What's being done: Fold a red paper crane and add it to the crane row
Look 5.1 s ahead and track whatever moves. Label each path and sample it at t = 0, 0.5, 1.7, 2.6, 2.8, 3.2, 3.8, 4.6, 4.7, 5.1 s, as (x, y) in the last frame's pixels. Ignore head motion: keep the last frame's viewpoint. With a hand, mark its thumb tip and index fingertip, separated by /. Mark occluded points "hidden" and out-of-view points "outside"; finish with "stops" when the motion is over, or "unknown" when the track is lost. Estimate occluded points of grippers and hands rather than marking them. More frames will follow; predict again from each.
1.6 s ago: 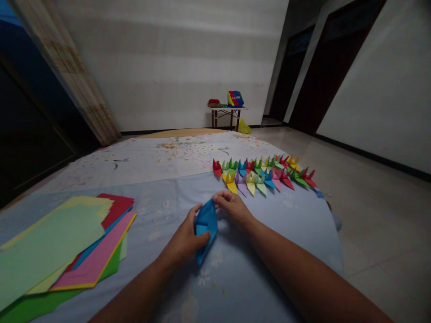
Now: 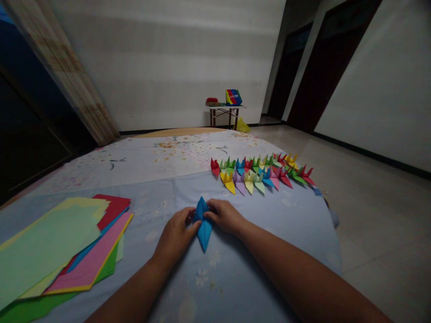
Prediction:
left hand: (201, 222)/(201, 213) (201, 225)/(203, 220) (201, 234)/(205, 223) (199, 237)/(209, 224) (199, 236)/(209, 224) (200, 235)/(208, 223) (201, 236)/(209, 226) (201, 241)/(208, 226) stops
right hand: (205, 215)/(206, 214) (204, 217)/(202, 203) (207, 219)/(204, 215) (207, 215)/(203, 213) (205, 209)/(201, 210) (206, 202)/(201, 202) (204, 204)/(204, 204) (200, 207)/(204, 206) (200, 207)/(205, 205) (203, 201)/(205, 203)

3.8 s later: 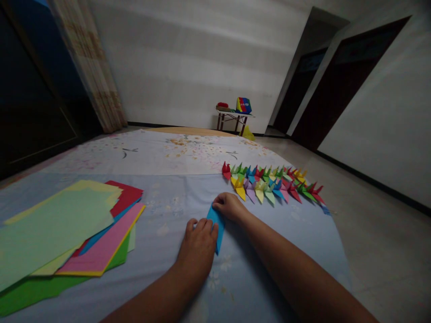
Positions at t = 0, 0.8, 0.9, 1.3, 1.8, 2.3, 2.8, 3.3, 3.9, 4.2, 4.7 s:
right hand: (214, 206)/(214, 206) (210, 208)/(214, 207) (211, 207)/(214, 207) (214, 202)/(214, 204) (210, 210)/(214, 204) (211, 200)/(217, 202) (212, 205)/(218, 207) (212, 203)/(218, 204) (216, 212)/(213, 207) (217, 214)/(211, 208) (216, 216)/(211, 207)

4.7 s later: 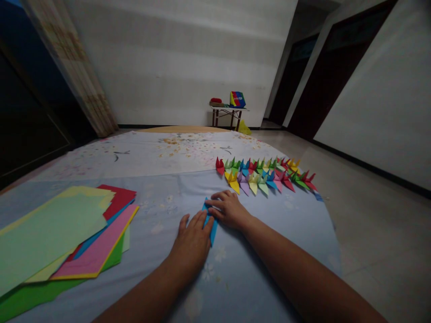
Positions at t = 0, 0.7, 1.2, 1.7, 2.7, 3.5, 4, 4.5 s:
blue folded origami paper: (211, 223) (209, 222) (208, 221) (210, 218) (210, 211) (209, 214) (208, 212) (203, 217)
left hand: (206, 237)/(214, 219) (186, 242)/(204, 225) (190, 229)/(199, 219) (202, 220)/(199, 222) (203, 214)/(199, 209) (204, 211)/(202, 211) (202, 213)/(203, 211) (201, 211)/(196, 209)
right hand: (209, 211)/(205, 203) (208, 213)/(205, 205) (208, 212)/(205, 205) (214, 201)/(214, 199) (212, 207)/(213, 203) (215, 206)/(214, 203) (209, 211)/(208, 196) (209, 208)/(208, 207)

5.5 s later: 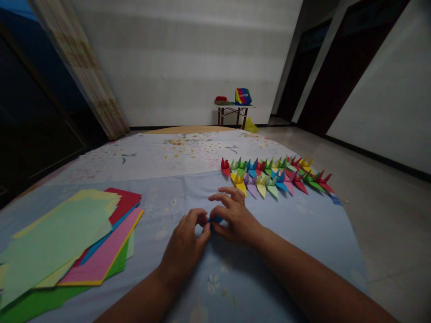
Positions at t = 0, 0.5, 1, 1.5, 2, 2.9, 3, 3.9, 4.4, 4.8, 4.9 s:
left hand: (207, 226)/(207, 219) (207, 225)/(208, 218) (208, 219)/(201, 209) (202, 210)/(194, 207) (202, 214)/(200, 212) (218, 240)/(218, 228) (218, 237)/(218, 227) (224, 241)/(222, 227) (224, 241)/(222, 224) stops
right hand: (214, 223)/(213, 220) (214, 224)/(213, 221) (213, 214)/(214, 203) (219, 203)/(221, 184) (216, 209)/(214, 202) (222, 215)/(221, 213) (221, 216)/(220, 214) (216, 217)/(210, 211) (214, 203)/(211, 197) (215, 212)/(211, 208) (216, 212)/(211, 205)

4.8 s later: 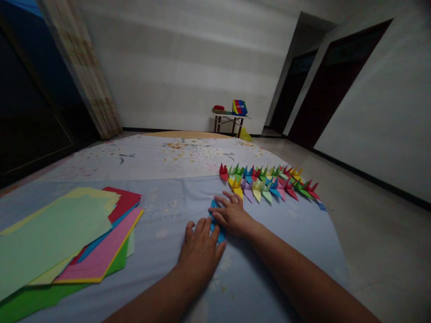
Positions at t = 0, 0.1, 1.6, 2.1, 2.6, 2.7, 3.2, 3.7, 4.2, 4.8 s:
left hand: (224, 241)/(221, 225) (224, 241)/(221, 224) (230, 275)/(223, 242) (231, 260)/(225, 236) (230, 265)/(226, 239) (231, 264)/(226, 238) (227, 260)/(228, 237) (229, 258)/(228, 237) (232, 260)/(229, 237) (230, 265)/(228, 237)

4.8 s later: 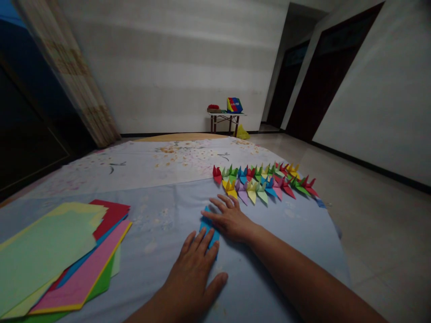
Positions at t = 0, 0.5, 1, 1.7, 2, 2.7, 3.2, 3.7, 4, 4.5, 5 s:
blue folded origami paper: (209, 227) (210, 228) (211, 228) (211, 228) (209, 228) (199, 228) (200, 220) (199, 227) stops
left hand: (223, 278)/(222, 246) (223, 276)/(220, 247) (222, 274)/(219, 247) (223, 279)/(220, 246) (221, 283)/(220, 246) (201, 225)/(194, 215) (198, 225)/(190, 214) (200, 223)/(196, 222) (193, 228)/(193, 216) (193, 231)/(194, 211) (193, 227)/(198, 216)
right hand: (213, 225)/(203, 214) (213, 226)/(202, 219) (213, 226)/(204, 218) (213, 215)/(206, 206) (217, 219)/(221, 218) (212, 226)/(200, 220) (205, 227)/(211, 209) (207, 228)/(204, 216) (210, 225)/(204, 220) (212, 230)/(206, 226) (211, 234)/(209, 232)

